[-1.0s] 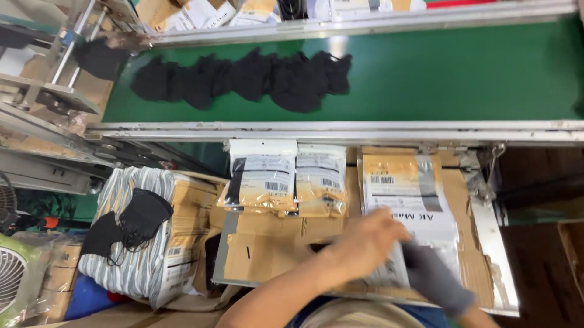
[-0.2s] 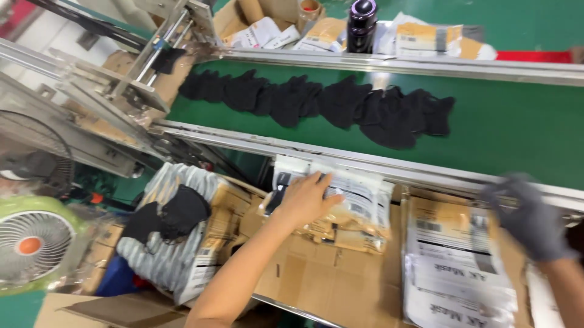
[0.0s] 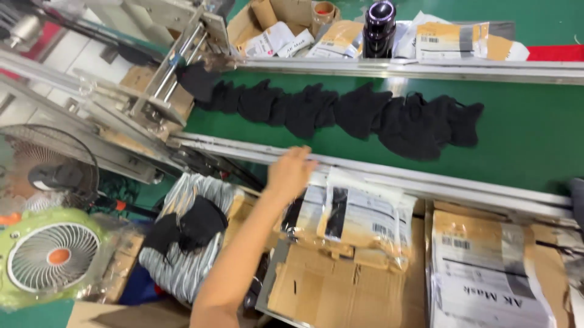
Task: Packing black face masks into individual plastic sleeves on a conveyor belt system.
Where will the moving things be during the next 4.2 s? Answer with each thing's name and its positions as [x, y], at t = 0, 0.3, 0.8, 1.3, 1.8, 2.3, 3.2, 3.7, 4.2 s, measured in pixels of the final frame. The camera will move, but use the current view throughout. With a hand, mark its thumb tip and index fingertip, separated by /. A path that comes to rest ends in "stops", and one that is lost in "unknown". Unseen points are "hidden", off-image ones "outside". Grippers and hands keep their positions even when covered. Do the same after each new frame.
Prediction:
bunch of black face masks: [356, 115] [363, 119] [375, 95] [388, 109] [478, 144] [483, 243] [496, 253] [506, 304] [501, 296]
AK Mask printed plastic sleeve: [484, 272] [484, 272] [484, 272] [484, 272] [484, 272] [484, 272] [451, 272] [423, 252] [440, 265]
left hand: [315, 164]/[306, 146] [277, 140]/[272, 112] [314, 127]/[317, 102] [376, 141]/[383, 110] [439, 184]/[446, 143] [441, 268]/[449, 196] [436, 294]/[444, 290] [434, 278]/[438, 275] [455, 303]/[468, 273]

